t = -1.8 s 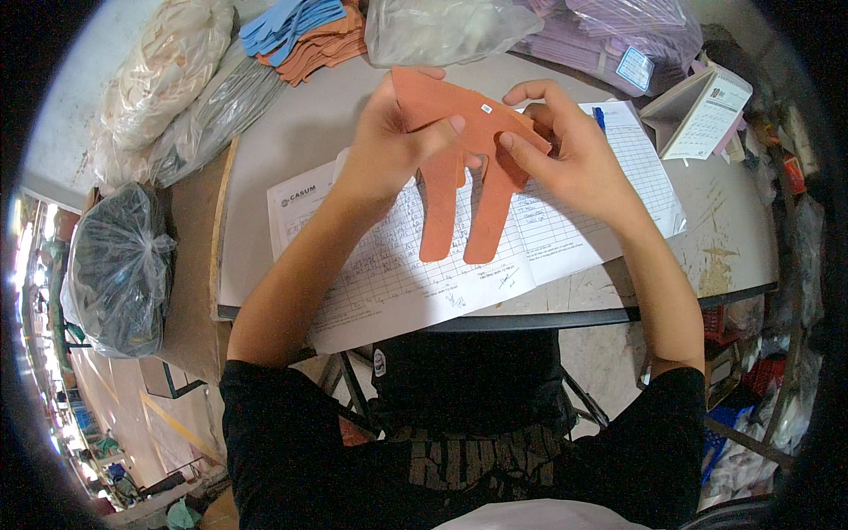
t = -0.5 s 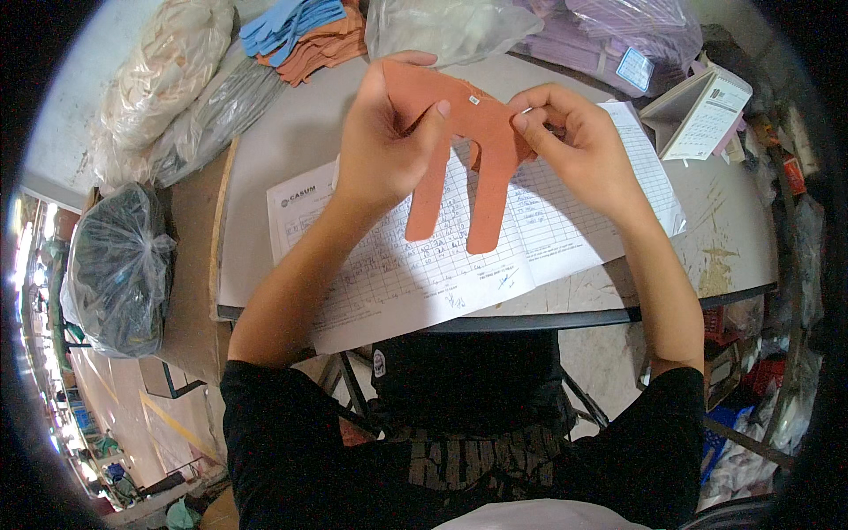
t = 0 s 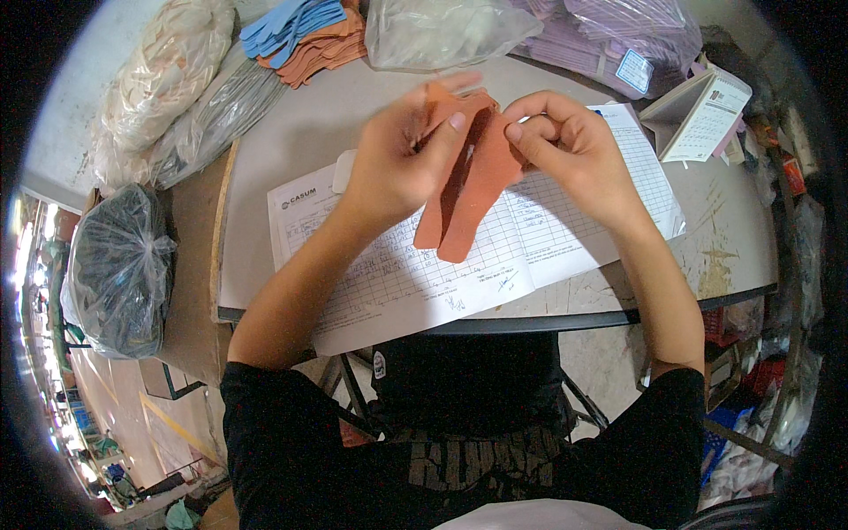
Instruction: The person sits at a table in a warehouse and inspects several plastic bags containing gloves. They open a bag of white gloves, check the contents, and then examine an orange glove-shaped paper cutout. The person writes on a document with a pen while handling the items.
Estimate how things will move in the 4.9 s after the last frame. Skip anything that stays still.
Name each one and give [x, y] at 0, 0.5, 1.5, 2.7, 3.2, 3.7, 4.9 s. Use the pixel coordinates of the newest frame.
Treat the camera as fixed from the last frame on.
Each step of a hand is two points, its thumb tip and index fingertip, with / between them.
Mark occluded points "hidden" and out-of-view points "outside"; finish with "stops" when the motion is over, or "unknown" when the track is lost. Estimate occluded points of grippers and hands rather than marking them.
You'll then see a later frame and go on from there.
orange glove-shaped cutouts: [470, 156] [463, 150] [481, 157] [478, 150] [478, 179] [499, 125] [468, 148]
left hand: [467, 119]/[464, 74] [465, 117]/[471, 81] [490, 144]/[488, 96] [446, 108]/[457, 134] [464, 122]/[457, 147] [445, 116]/[467, 121] [428, 94]/[467, 81]
right hand: [508, 128]/[501, 127] [512, 121]/[497, 118] [486, 170]/[509, 123] [614, 63]/[598, 64] [546, 113]/[524, 121] [573, 83]/[550, 86] [519, 115]/[516, 116]

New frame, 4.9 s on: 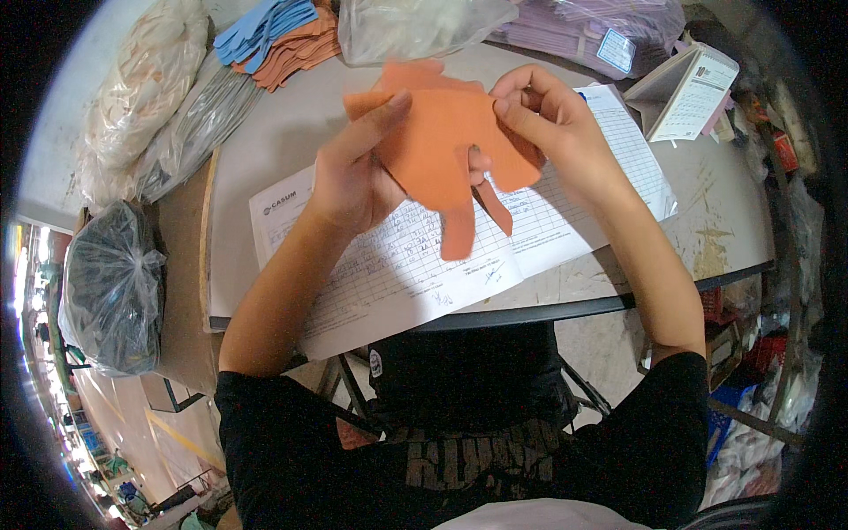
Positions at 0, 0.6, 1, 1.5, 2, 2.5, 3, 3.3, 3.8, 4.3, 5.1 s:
orange glove-shaped cutouts: [444, 139] [433, 136] [427, 131] [426, 132] [435, 114] [433, 115] [424, 112] [427, 109] [446, 109] [451, 124] hidden
left hand: [396, 87]/[440, 71] [377, 76]/[421, 65] [388, 78]/[417, 62] [400, 94]/[411, 61] [408, 94]/[392, 52] [408, 85]/[394, 52] [406, 83]/[383, 51] [398, 82]/[379, 47] [422, 92]/[413, 66] [461, 127]/[463, 96] outside
right hand: [495, 102]/[493, 103] [491, 111]/[488, 97] [486, 115]/[483, 101] [468, 140]/[466, 126] [488, 112]/[482, 89] [493, 106]/[500, 98] [486, 113]/[485, 105] [487, 112]/[490, 114] [503, 96]/[509, 96] [479, 135]/[475, 120] [499, 109]/[487, 108]

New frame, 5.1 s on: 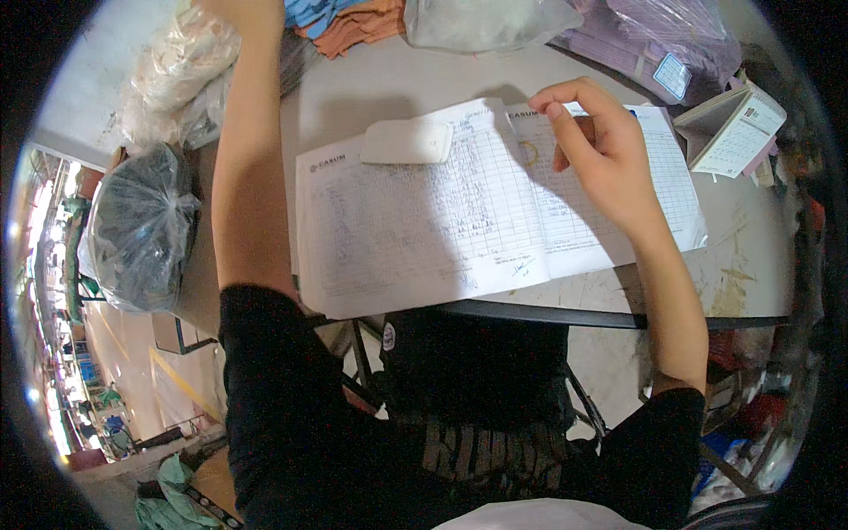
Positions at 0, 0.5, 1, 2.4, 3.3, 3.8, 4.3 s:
white card tags: [405, 142] [405, 142] [436, 121] [404, 101] stops
blue ballpoint pen: [629, 125] [629, 125] [629, 125] [639, 158] [611, 157] stops
left hand: outside outside [430, 152]/[451, 99] [429, 117]/[430, 96] stops
right hand: [550, 110]/[539, 108] [583, 93]/[572, 92] [544, 170]/[548, 160] [622, 121]/[644, 134] [593, 133]/[618, 140] stops

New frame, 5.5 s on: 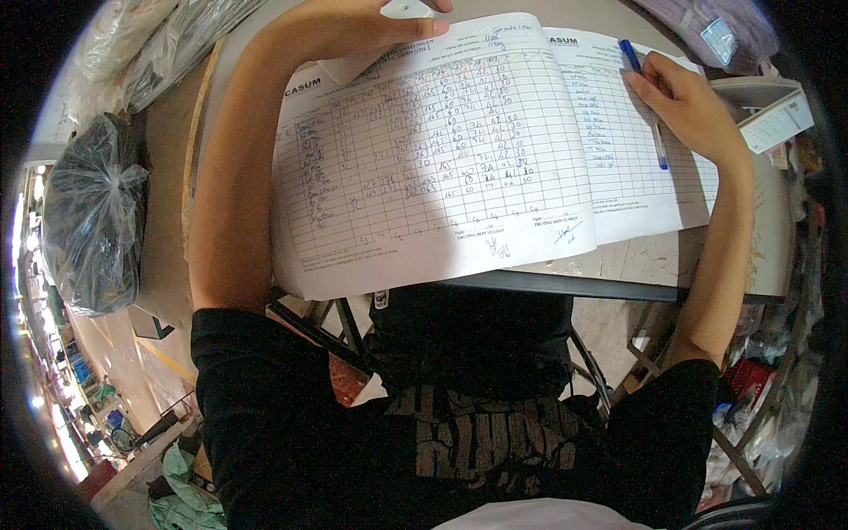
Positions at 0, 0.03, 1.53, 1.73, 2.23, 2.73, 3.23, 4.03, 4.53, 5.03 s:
blue ballpoint pen: [649, 106] [649, 106] [651, 107] [651, 107] [651, 105] [654, 82] [671, 46] [631, 27] [627, 35] [625, 35]
right hand: [629, 78]/[654, 91] [629, 77]/[654, 91] [629, 77]/[655, 90] [629, 76]/[655, 89] [628, 77]/[654, 90] [645, 62]/[649, 64] [682, 40]/[663, 26] [622, 83]/[618, 78] stops

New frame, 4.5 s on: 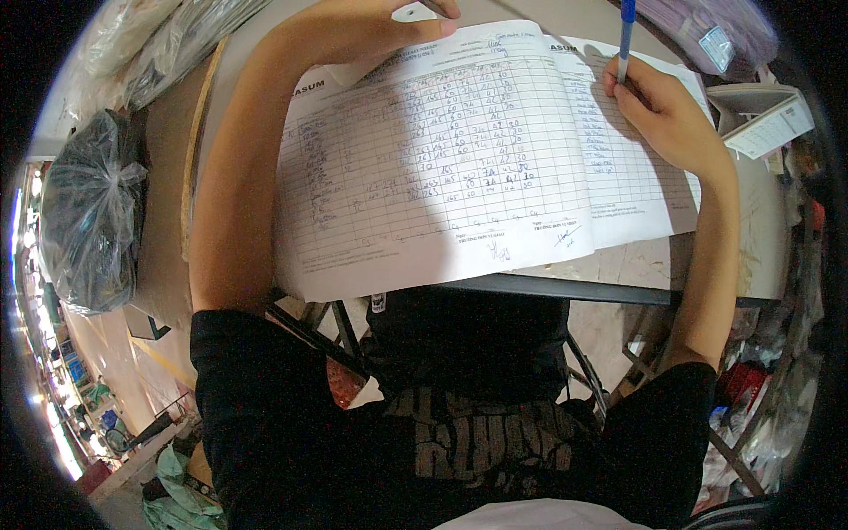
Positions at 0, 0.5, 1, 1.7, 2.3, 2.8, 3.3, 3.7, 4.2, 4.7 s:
white card tags: [415, 13] [414, 13] [415, 12] [414, 12] [414, 13] [416, 13] [416, 13] [420, 20] [431, 22] [421, 3]
blue ballpoint pen: [624, 42] [622, 42] [622, 41] [620, 44] [623, 44] [688, 110] [686, 112] [690, 134] [726, 140] [732, 164]
yellow rubber band: hidden hidden hidden hidden hidden [634, 123] [634, 123] [645, 98] [658, 65] hidden
left hand: [448, 31]/[442, 18] [445, 31]/[440, 18] [449, 33]/[444, 18] [445, 30]/[442, 17] [446, 31]/[439, 18] [449, 32]/[444, 18] [446, 33]/[443, 19] [450, 41]/[457, 31] [453, 43]/[456, 29] [460, 24]/outside
right hand: [615, 91]/[609, 85] [614, 90]/[609, 85] [614, 91]/[613, 89] [614, 91]/[608, 84] [613, 91]/[607, 87] [618, 78]/[625, 105] [620, 88]/[627, 107] [629, 81]/[625, 86] [672, 50]/[660, 52] [680, 63]/[670, 58]

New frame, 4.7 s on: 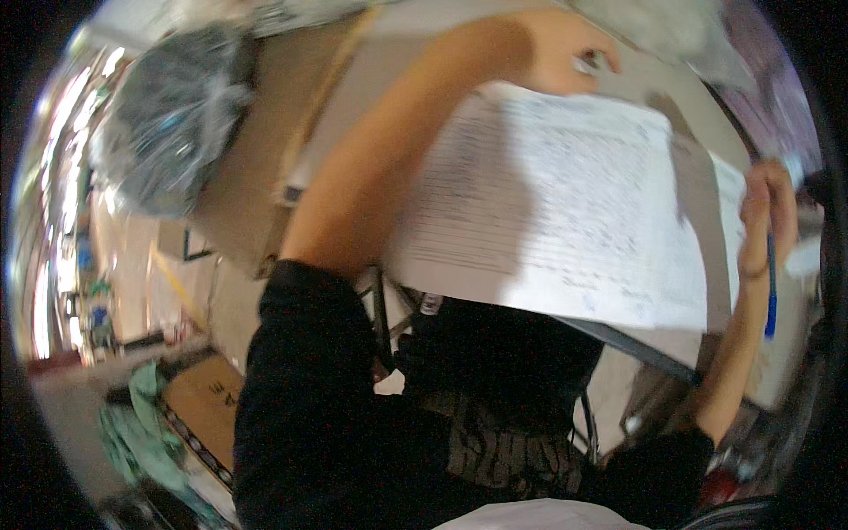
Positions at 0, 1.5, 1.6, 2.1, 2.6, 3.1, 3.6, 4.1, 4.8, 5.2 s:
white card tags: [586, 64] [539, 81] stops
blue ballpoint pen: [771, 276] [753, 271] [753, 275] [766, 264] [768, 257] [771, 251] [764, 233] [765, 226] stops
knotted plastic bag of dark gloves: [172, 122] [160, 121] [159, 118] [143, 117] [143, 127] [152, 122] [143, 135] [138, 150] [145, 153] [150, 146]
left hand: [600, 89]/[617, 61] [194, 110]/[176, 94] [174, 111]/[166, 95] [87, 118]/[79, 121] [91, 137]/[83, 147] [118, 142]/[112, 139] [174, 139]/[153, 127] [198, 138]/[182, 137] [221, 144]/[188, 131] [248, 139]/[234, 142]
right hand: [756, 180]/[749, 173] [735, 200]/[733, 207] [733, 202]/[731, 210] [742, 204]/[735, 208] [747, 198]/[743, 196] [739, 192]/[736, 195] [736, 172]/[728, 177] [738, 164]/[727, 166] stops

